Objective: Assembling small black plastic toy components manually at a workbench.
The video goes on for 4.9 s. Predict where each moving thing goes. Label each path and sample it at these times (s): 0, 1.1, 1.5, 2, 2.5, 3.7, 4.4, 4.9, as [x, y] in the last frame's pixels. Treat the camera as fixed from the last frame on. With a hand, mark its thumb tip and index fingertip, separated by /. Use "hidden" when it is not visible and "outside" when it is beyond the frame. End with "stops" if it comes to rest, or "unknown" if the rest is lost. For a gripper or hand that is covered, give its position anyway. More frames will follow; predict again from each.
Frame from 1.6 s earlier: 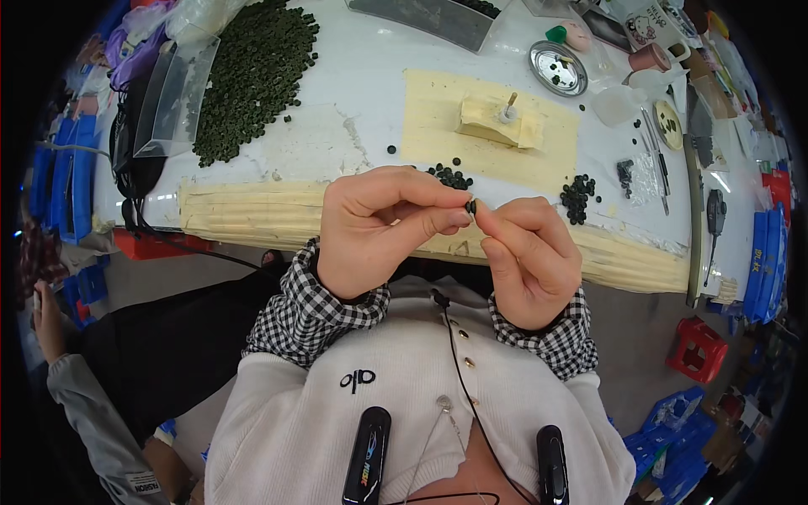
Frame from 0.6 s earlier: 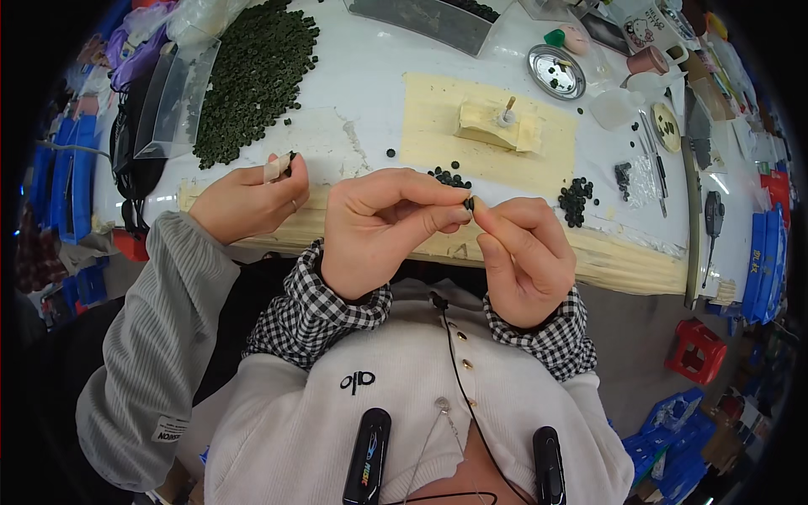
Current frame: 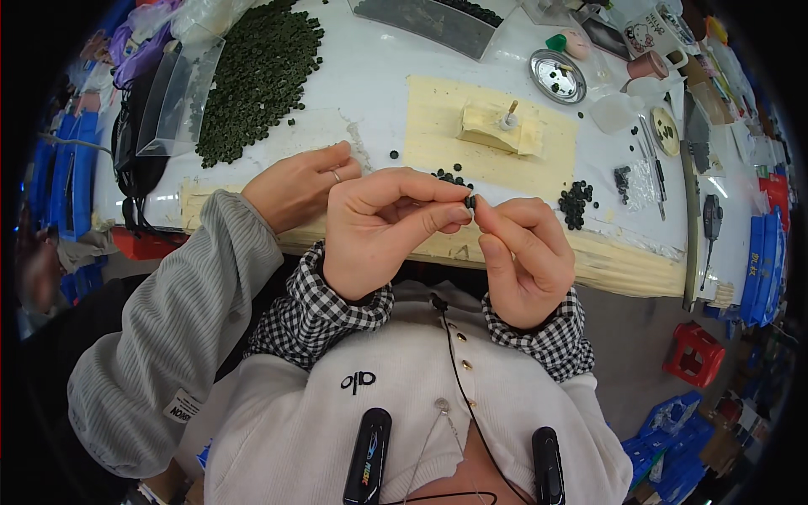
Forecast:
small black round plastic component: [470, 202] [458, 194] [440, 187] [440, 190] [450, 195] [447, 193] [436, 178] [435, 176]
needle applicator with tan handle: [511, 109] [511, 109] [509, 108] [505, 109] [511, 175] [563, 155] [528, 122] [509, 107]
left hand: [453, 217]/[460, 192] [443, 203]/[454, 187] [418, 184]/[444, 174] [417, 188]/[443, 178] [425, 193]/[452, 183] [423, 191]/[450, 181] [408, 177]/[436, 166] [409, 179]/[432, 164]
right hand: [480, 235]/[478, 197] [510, 209]/[513, 174] [519, 117]/[523, 106] [513, 114]/[521, 106] [534, 166]/[521, 160] [587, 151]/[578, 145] [521, 112]/[533, 99] [543, 128]/[553, 109]

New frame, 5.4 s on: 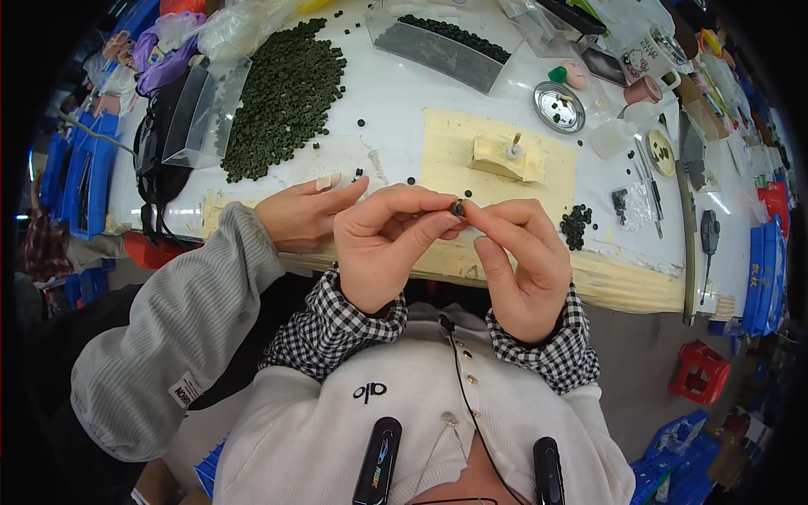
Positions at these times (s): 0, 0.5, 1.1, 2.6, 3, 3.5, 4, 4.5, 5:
right hand: [478, 240]/[469, 205] [477, 244]/[469, 208] [475, 244]/[468, 209] [469, 239]/[461, 202] [470, 242]/[458, 205] stops

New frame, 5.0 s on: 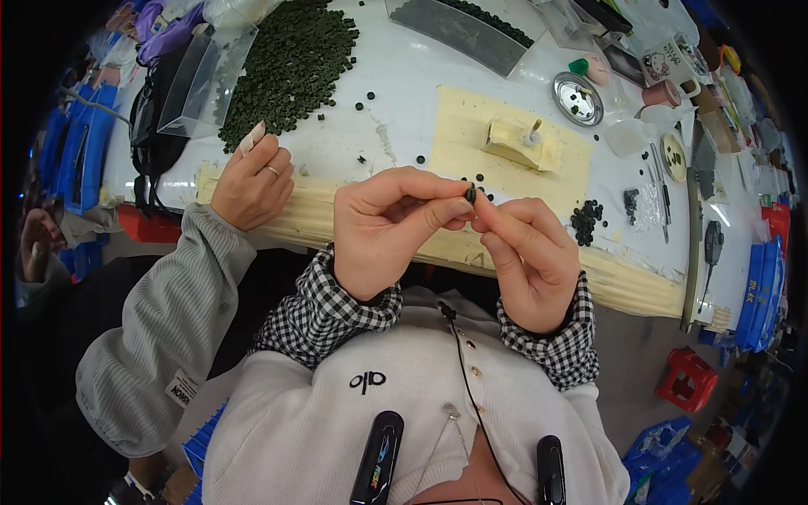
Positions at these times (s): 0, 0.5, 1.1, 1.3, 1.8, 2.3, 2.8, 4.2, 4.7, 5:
small black round plastic component: [470, 194] [468, 194] [468, 194] [468, 194] [467, 191] [402, 165] [440, 182] [357, 112] stops
left hand: [456, 205]/[462, 189] [455, 204]/[461, 189] [454, 205]/[460, 190] [455, 205]/[460, 190] [450, 202]/[457, 182] [393, 170]/[399, 154] [431, 193]/[429, 185] [419, 195]/[422, 186] [465, 206]/[491, 203] [465, 211]/[489, 199]
right hand: [485, 235]/[474, 195] [482, 233]/[473, 193] [483, 234]/[473, 192] [482, 234]/[474, 193] [484, 229]/[473, 190] [520, 208]/[517, 192] [533, 214]/[534, 203] [609, 223]/[615, 224] [532, 244]/[533, 224] [523, 234]/[521, 217]

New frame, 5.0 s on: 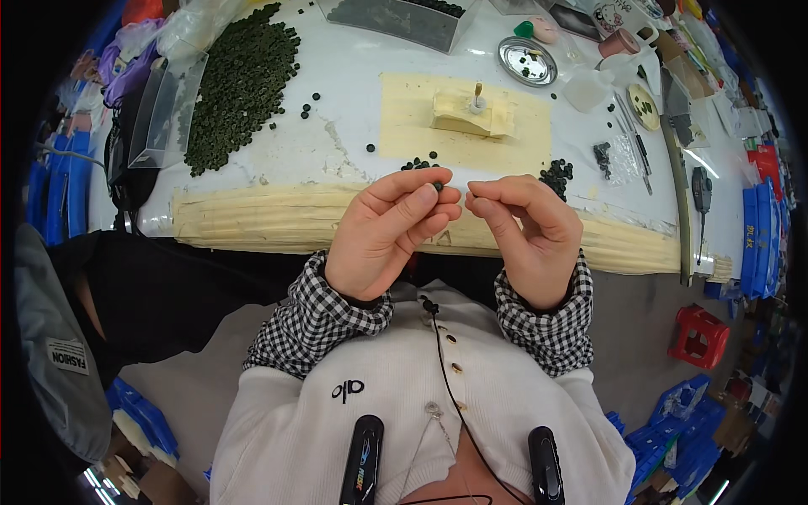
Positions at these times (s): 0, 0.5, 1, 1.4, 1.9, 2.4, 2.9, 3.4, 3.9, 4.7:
small black plastic disc: [437, 187] [438, 191] [448, 197] [451, 198] [446, 196] [444, 191] [441, 196] [442, 195] [440, 196] [439, 201]
small black plastic cap: [485, 196] [474, 185] [467, 188] [457, 196] [450, 196] [447, 190] [445, 195] [446, 194] [444, 196] [443, 201]
left hand: [416, 190]/[442, 174] [418, 193]/[436, 176] [429, 202]/[449, 186] [428, 198]/[448, 191] [432, 194]/[444, 186] [430, 203]/[435, 179] [430, 211]/[434, 191] [428, 208]/[432, 189] [428, 209]/[432, 189] [424, 215]/[431, 193]
right hand: [483, 204]/[477, 186] [482, 190]/[469, 175] [474, 195]/[469, 181] [462, 208]/[466, 190] [458, 223]/[452, 194] [457, 221]/[450, 189] [452, 227]/[442, 196] [455, 227]/[446, 194] [454, 229]/[442, 195] [451, 229]/[441, 199]

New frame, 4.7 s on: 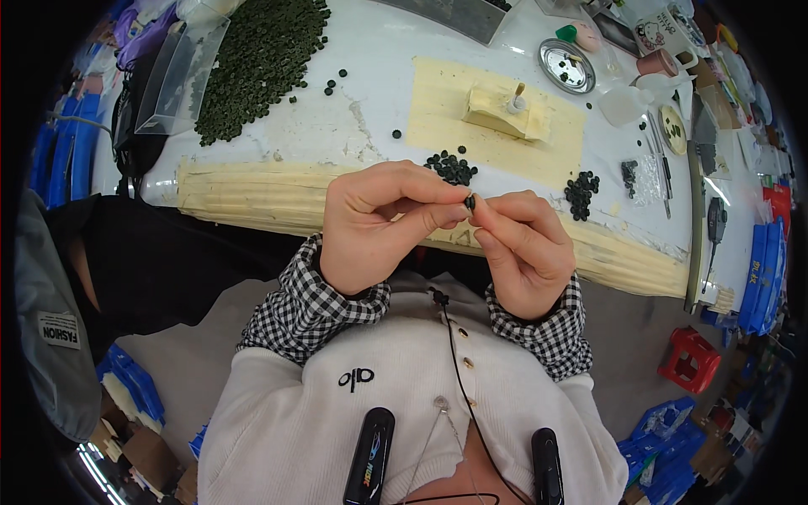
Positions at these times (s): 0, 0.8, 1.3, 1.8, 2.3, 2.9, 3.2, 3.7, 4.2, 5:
needle applicator with tan handle: [519, 91] [519, 91] [519, 91] [519, 91] [519, 91] [519, 91] [519, 91] [519, 91] [518, 91] [518, 187]
small black plastic disc: [468, 202] [469, 197] [467, 194] [466, 192] [466, 192] [466, 194] [467, 194] [463, 183] [446, 174] [446, 201]
small black plastic cap: [472, 202] [473, 196] [471, 194] [470, 192] [470, 192] [470, 194] [471, 194] [466, 183] [446, 174] [446, 201]
right hand: [476, 232]/[473, 201] [478, 228]/[473, 197] [476, 228]/[473, 193] [475, 227]/[471, 192] [475, 227]/[471, 192] [474, 227]/[470, 195] [475, 228]/[470, 195] [492, 210]/[496, 175] [523, 97]/[531, 89] [526, 184]/[511, 168]

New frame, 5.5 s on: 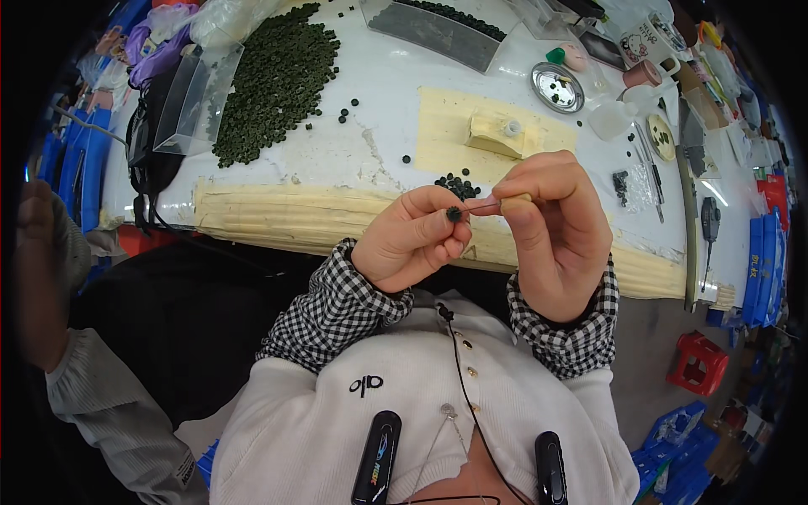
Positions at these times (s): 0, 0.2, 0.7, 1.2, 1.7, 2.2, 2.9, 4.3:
needle applicator with tan handle: [508, 201] [507, 200] [556, 137] [509, 122] stops
small black plastic disc: [453, 213] [453, 214] [449, 207] [447, 191] [444, 197] [437, 200] hidden [431, 195]
small black plastic cap: [453, 213] [453, 214] [449, 207] [448, 191] [447, 197] [440, 199] hidden [432, 195]
left hand: [434, 213]/[452, 205] [434, 213]/[452, 205] [431, 209]/[449, 195] [433, 200]/[440, 183] [429, 210]/[435, 188] [424, 212]/[430, 192] [387, 199]/[388, 180] [411, 194]/[435, 198]
right hand: [502, 203]/[501, 183] [501, 202]/[502, 183] [557, 142]/[556, 136] [527, 153]/[528, 125] [467, 232]/[454, 196] [457, 236]/[444, 200] [353, 174]/[349, 160] [470, 215]/[469, 188]

